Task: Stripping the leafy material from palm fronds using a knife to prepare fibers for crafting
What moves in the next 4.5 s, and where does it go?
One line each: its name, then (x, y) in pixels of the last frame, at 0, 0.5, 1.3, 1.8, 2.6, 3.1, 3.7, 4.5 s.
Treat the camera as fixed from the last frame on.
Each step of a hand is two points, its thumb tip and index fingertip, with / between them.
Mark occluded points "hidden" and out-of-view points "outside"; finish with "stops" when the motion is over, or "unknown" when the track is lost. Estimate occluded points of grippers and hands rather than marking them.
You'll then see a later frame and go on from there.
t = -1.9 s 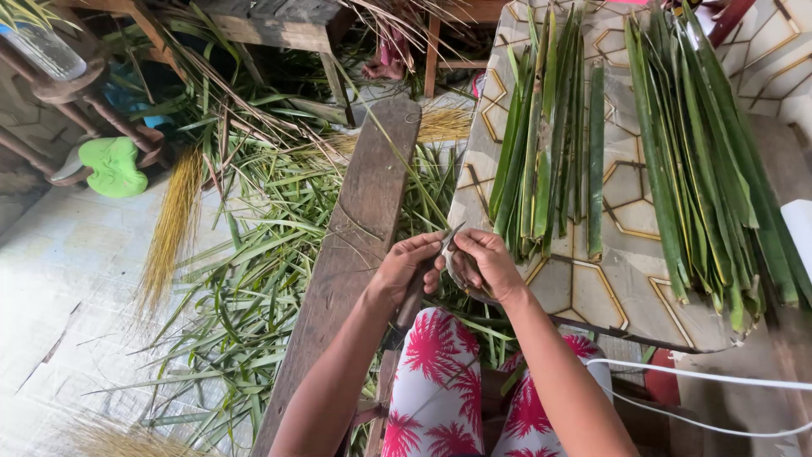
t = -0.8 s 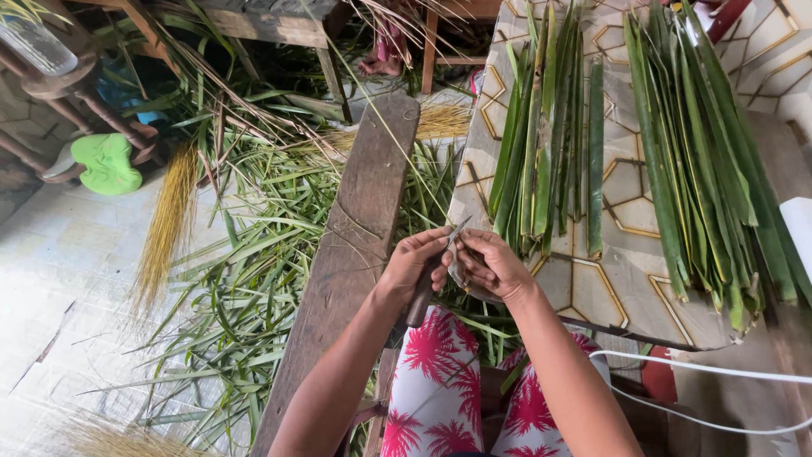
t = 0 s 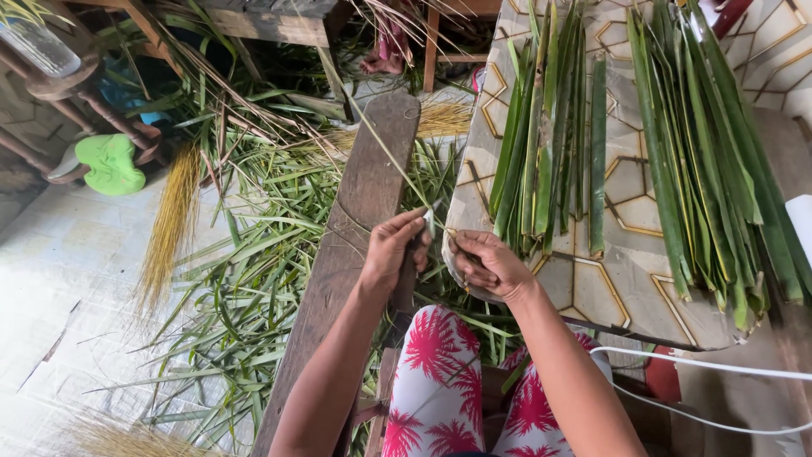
small knife with dark wooden handle: (416, 254) (356, 225) (420, 263) (418, 262) (385, 244) (294, 220) (417, 266) (411, 263)
thin palm leaf midrib: (370, 127) (339, 164) (376, 125) (372, 132) (344, 135) (324, 155) (368, 125) (352, 138)
left hand: (418, 220)/(424, 209) (348, 191)/(350, 177) (434, 236)/(443, 224) (430, 236)/(437, 225) (393, 211)/(399, 201) (274, 180)/(273, 158) (432, 240)/(438, 227) (424, 238)/(431, 230)

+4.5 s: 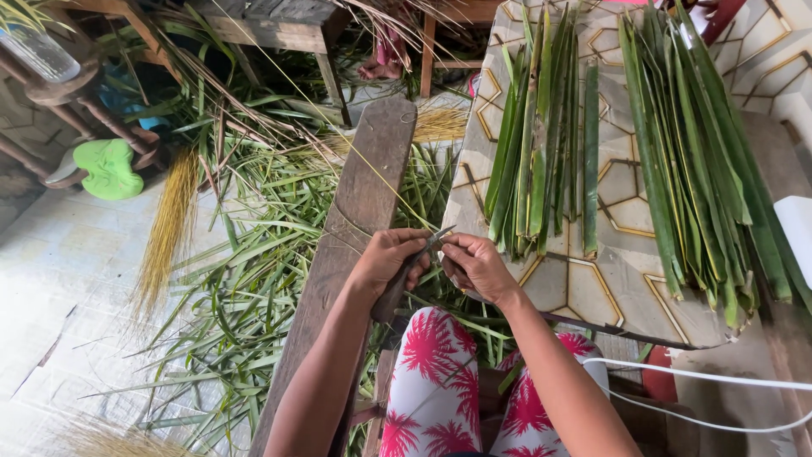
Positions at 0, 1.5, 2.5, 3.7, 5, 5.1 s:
small knife with dark wooden handle: (407, 268) (249, 222) (394, 266) (263, 227) (412, 267) (425, 275)
thin palm leaf midrib: (348, 145) (332, 155) (338, 138) (313, 190) (341, 133) (366, 127)
left hand: (420, 242)/(427, 235) (226, 205)/(219, 190) (404, 234)/(409, 220) (244, 194)/(241, 181) (419, 237)/(424, 228) (434, 246)/(439, 236)

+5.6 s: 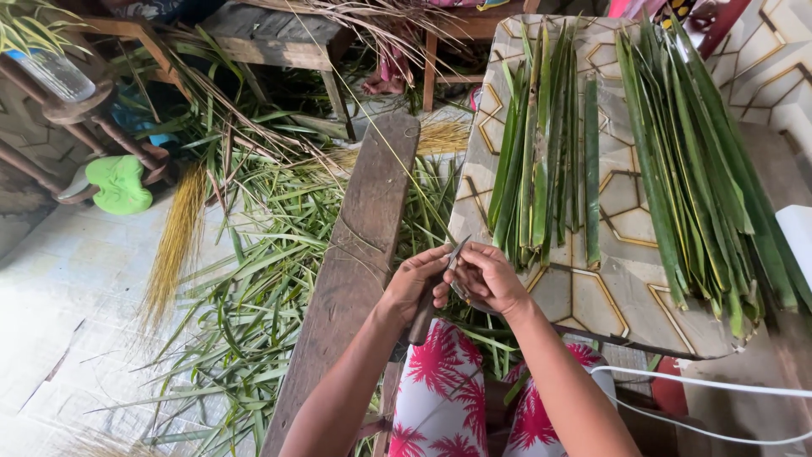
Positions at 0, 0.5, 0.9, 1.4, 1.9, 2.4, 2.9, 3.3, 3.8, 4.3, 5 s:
small knife with dark wooden handle: (434, 284) (433, 280) (426, 280) (354, 241) (417, 281) (384, 261) (418, 274) (419, 277) (417, 278) (387, 266) (413, 284)
thin palm leaf midrib: (378, 132) (383, 127) (372, 133) (340, 165) (357, 139) (340, 160) (359, 144) (379, 144) (372, 149) (344, 163) (356, 153)
left hand: (445, 258)/(451, 247) (443, 257)/(448, 246) (436, 250)/(442, 240) (345, 211)/(347, 197) (431, 260)/(437, 251) (391, 229)/(396, 218) (429, 249)/(434, 240) (425, 248)/(429, 243) (429, 253)/(434, 248) (393, 234)/(397, 227) (427, 260)/(433, 252)
right hand: (462, 247)/(458, 259) (464, 252)/(463, 263) (461, 251)/(462, 264) (455, 258)/(457, 270) (452, 256)/(446, 266) (450, 262)/(447, 274) (450, 255)/(444, 267) (445, 257)/(438, 267) (450, 258)/(446, 274) stops

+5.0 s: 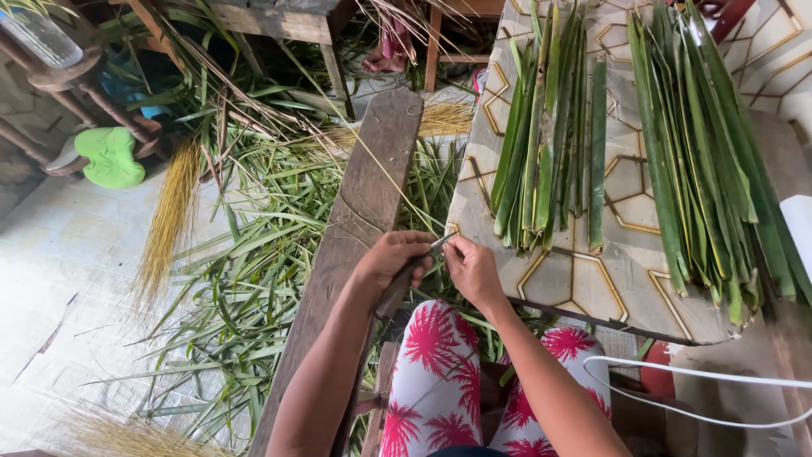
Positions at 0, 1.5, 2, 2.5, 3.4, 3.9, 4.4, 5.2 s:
thin palm leaf midrib: (353, 133) (378, 131) (455, 104) (545, 152) (648, 232) (589, 305) (538, 369) (502, 339)
left hand: (426, 245)/(432, 237) (427, 231)/(424, 232) (433, 233)/(435, 232) (453, 261)/(458, 260) (433, 239)/(442, 233) (424, 239)/(431, 241) (432, 245)/(439, 243) (429, 241)/(434, 229)
right hand: (445, 247)/(441, 259) (438, 251)/(433, 259) (484, 409)/(478, 402) (756, 287)/(742, 271) (737, 245)/(709, 220) unknown

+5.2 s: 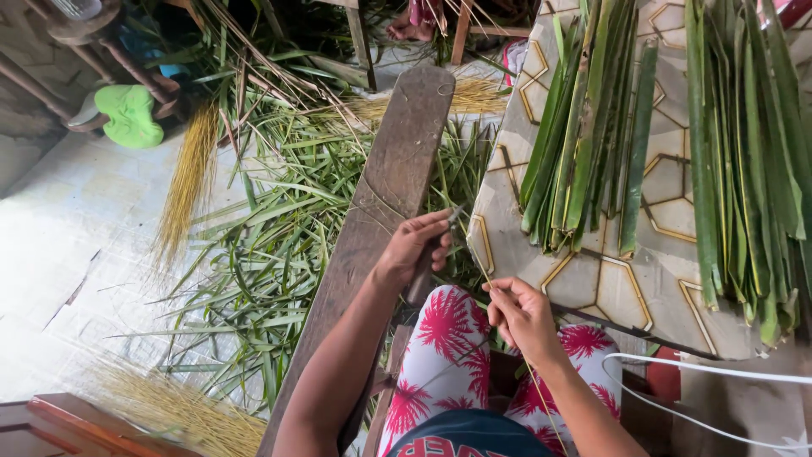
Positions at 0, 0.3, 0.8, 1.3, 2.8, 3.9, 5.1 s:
small knife with dark wooden handle: (430, 254) (420, 252) (434, 262) (395, 235) (423, 277) (417, 267) (393, 266)
thin palm leaf midrib: (510, 324) (508, 325) (515, 324) (506, 324) (521, 325) (517, 327) (467, 295)
left hand: (443, 222)/(449, 210) (436, 221)/(444, 211) (452, 238)/(465, 225) (402, 202)/(414, 190) (442, 243)/(456, 228) (433, 231)/(446, 219) (403, 245)/(392, 204)
right hand: (492, 291)/(484, 288) (497, 302)/(486, 302) (509, 305)/(495, 300) (508, 325)/(494, 321) (519, 313)/(503, 307) (516, 320)/(502, 315) (487, 323)/(478, 314)

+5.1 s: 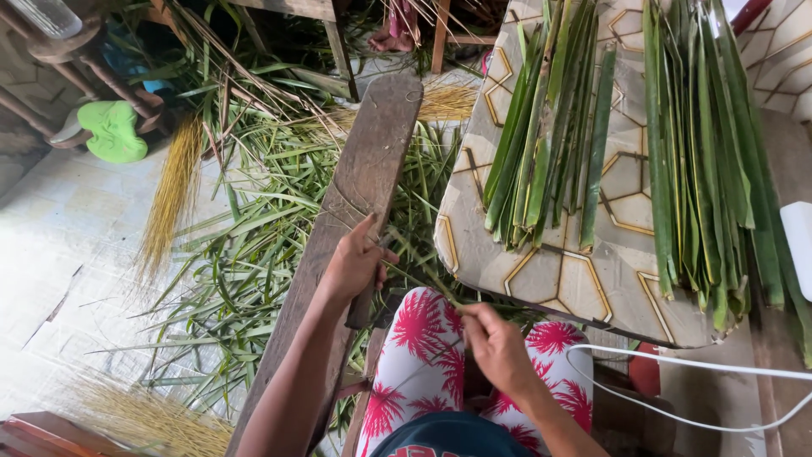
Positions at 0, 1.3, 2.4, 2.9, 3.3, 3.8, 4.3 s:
small knife with dark wooden handle: (372, 272) (162, 261) (145, 442) (161, 423) (164, 420) (170, 380) (274, 273)
thin palm leaf midrib: (444, 298) (329, 279) hidden hidden hidden hidden hidden
left hand: (380, 250)/(371, 211) (207, 247)/(211, 239) (126, 388)/(122, 407) (161, 394)/(162, 411) (158, 387)/(162, 401) (170, 347)/(175, 356) (271, 222)/(287, 220)
right hand: (464, 325)/(456, 317) (469, 343)/(460, 342) (485, 365)/(479, 355) (483, 389)/(493, 387) (457, 313)/(450, 305) (509, 429)/(484, 405) (717, 325)/(719, 306)

